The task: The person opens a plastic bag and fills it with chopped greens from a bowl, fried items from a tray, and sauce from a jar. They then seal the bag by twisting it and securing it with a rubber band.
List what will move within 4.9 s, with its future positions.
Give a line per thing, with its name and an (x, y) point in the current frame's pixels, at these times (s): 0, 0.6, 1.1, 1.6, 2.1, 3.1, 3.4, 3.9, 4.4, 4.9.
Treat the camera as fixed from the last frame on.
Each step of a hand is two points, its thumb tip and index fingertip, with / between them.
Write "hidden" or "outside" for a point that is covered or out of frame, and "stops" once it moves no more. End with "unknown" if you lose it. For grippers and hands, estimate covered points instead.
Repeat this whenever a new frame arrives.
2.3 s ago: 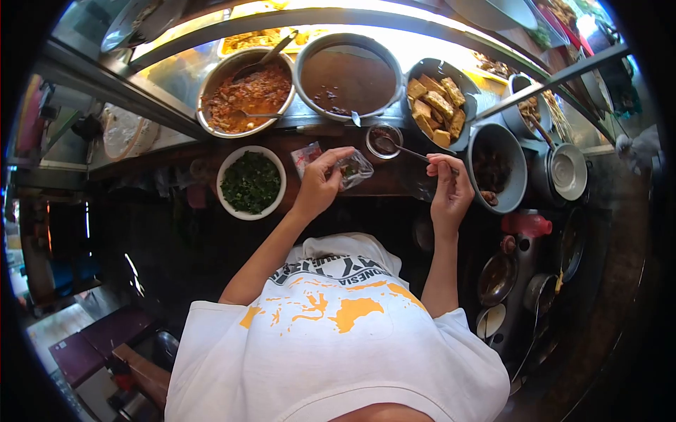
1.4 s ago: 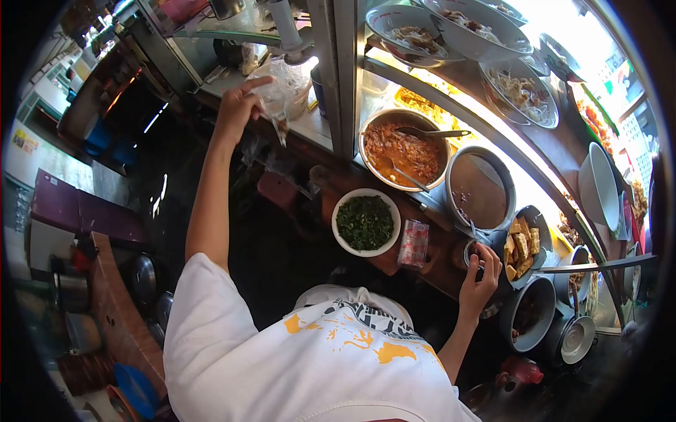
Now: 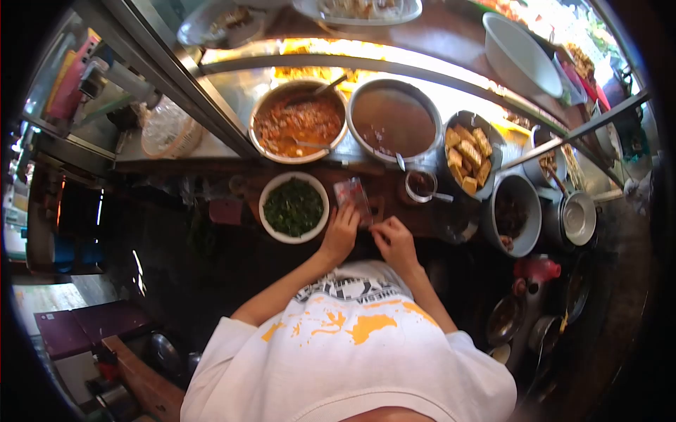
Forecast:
clear plastic bag (second): hidden (360, 215) (347, 210) (348, 200) (330, 222) (274, 291) (282, 303) (284, 307) (258, 296) (263, 261)
left hand: (353, 227)/(358, 211) (364, 219)/(363, 209) (364, 221)/(365, 210) (362, 209)/(364, 209) (349, 201)/(349, 200) (225, 268)/(238, 276) (201, 276)/(232, 291) (196, 267)/(237, 270) (180, 239)/(204, 255) (214, 189)/(232, 222)

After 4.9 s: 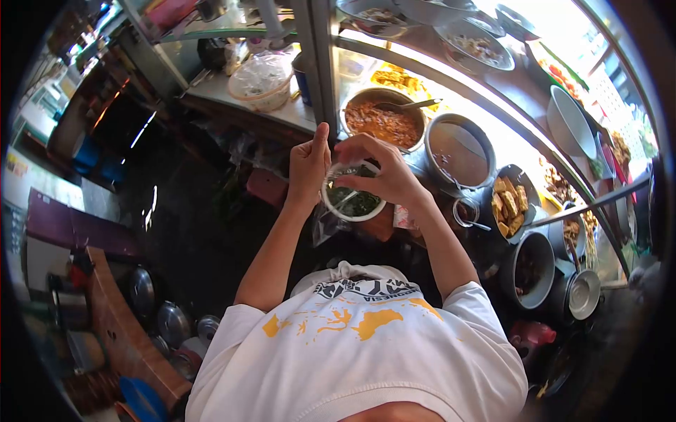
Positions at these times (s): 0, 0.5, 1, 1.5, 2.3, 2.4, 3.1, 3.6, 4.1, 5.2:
clear plastic bag (second): (338, 206) (405, 203) (532, 207) (591, 93) (566, 38) (565, 36) (560, 45) (559, 51) (554, 63) (549, 54)
metal serving spoon: hidden hidden hidden hidden hidden hidden (567, 80) (575, 88) (595, 71) (592, 79)
left hand: (323, 128)/(323, 163) (417, 164)/(406, 172) (544, 165)/(543, 147) (589, 56)/(586, 53) (587, 29)/(587, 35) (583, 25)/(584, 30) (576, 36)/(577, 38) (573, 41)/(577, 46) (568, 54)/(567, 55) (564, 43)/(566, 45)
right hand: (343, 170)/(344, 159) (459, 174)/(448, 175) (570, 181)/(578, 169) (615, 96)/(609, 83) (588, 85)/(586, 81) (576, 98)/(577, 98) (575, 87)/(570, 83) (587, 100)/(581, 92) (609, 87)/(602, 76) (606, 91)/(601, 83)

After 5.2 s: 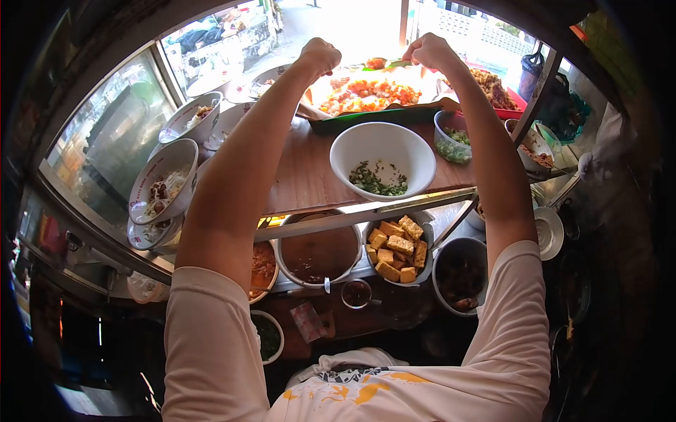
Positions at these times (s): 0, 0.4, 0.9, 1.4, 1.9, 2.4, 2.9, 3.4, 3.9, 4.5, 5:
clear plastic bag (second): (325, 90) (327, 84) (274, 227) (240, 369) (243, 381) (260, 368) (261, 373) (289, 371) (346, 332) (343, 328) (339, 321)
metal serving spoon: (391, 63) (368, 50) hidden hidden hidden hidden hidden hidden hidden hidden hidden
right hand: (415, 60)/(404, 56) (397, 47)/(386, 43) unknown

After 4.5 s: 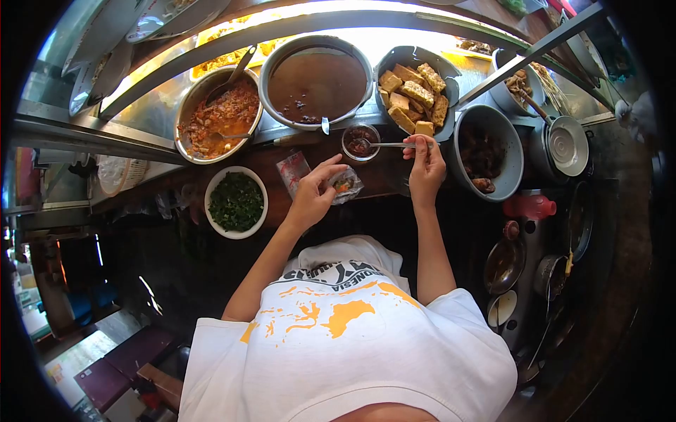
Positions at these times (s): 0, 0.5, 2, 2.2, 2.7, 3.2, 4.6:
clear plastic bag (second): (343, 186) (338, 176) (90, 176) (92, 174) hidden hidden hidden
red-printed pack of plastic bags: (295, 171) (295, 171) (295, 171) (295, 171) (295, 171) (293, 173) (297, 188)
small metal sauce spoon: (384, 145) (379, 161) (366, 130) stops
left hand: (330, 192)/(346, 169) (325, 180)/(336, 154) (81, 183)/(76, 167) (83, 183)/(78, 168) (217, 221)/(217, 212) (296, 200)/(295, 190) (297, 182)/(292, 179)
right hand: (420, 137)/(410, 139) (413, 157)/(404, 157) (325, 171)/(323, 162) (317, 171)/(313, 163) (310, 187)/(309, 185) (312, 211)/(301, 201) (314, 185)/(319, 185)

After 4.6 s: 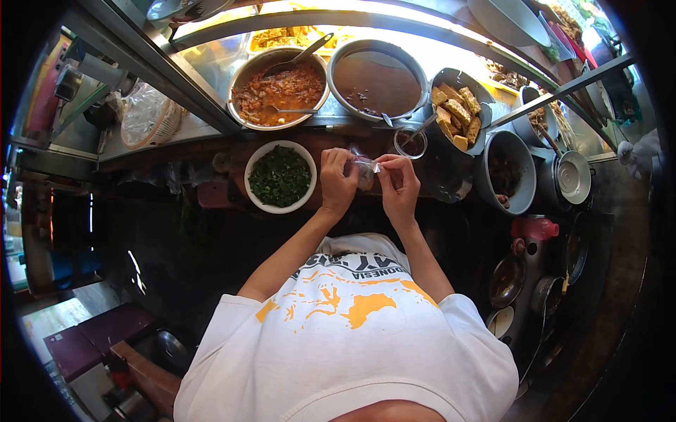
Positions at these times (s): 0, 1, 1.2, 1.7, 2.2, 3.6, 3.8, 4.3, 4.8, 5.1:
clear plastic bag (third): (364, 172) (377, 181) (360, 171) (344, 163) (317, 184) (410, 106) (471, 62) outside outside outside
left hand: (354, 165)/(351, 160) (368, 147)/(366, 158) (358, 138)/(359, 161) (342, 128)/(345, 157) (284, 145)/(292, 175) (338, 58)/(319, 85) (461, 7)/outside unknown
right hand: (380, 167)/(385, 167) (392, 148)/(403, 155) (345, 174)/(366, 184) (332, 161)/(347, 174) (322, 178)/(332, 169) (483, 109)/(464, 64) (495, 31)/(486, 17) unknown

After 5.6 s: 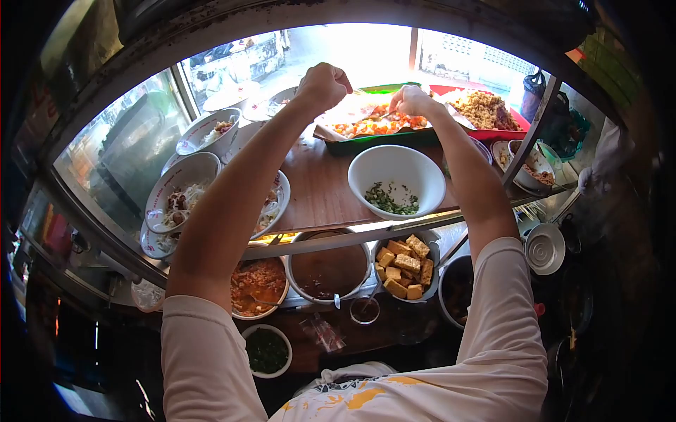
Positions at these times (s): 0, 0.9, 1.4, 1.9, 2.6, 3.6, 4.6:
clear plastic bag (third): (334, 114) (348, 117) (340, 112) (276, 266) (259, 399) (279, 383) (356, 348)
metal serving spoon: (387, 112) (395, 89) (402, 88) hidden hidden hidden hidden
left hand: (334, 92)/(345, 91) (351, 104)/(351, 100) (349, 85)/(348, 84) (253, 287)/(277, 268) (253, 404)/(256, 388) (278, 389)/(278, 370) (348, 354)/(359, 337)
right hand: (404, 110)/(392, 110) (419, 86)/(406, 84) (417, 80)/(411, 84) (367, 95)/(371, 100) (275, 348)/(272, 347) (289, 379)/(282, 377) (371, 301)/(369, 301)

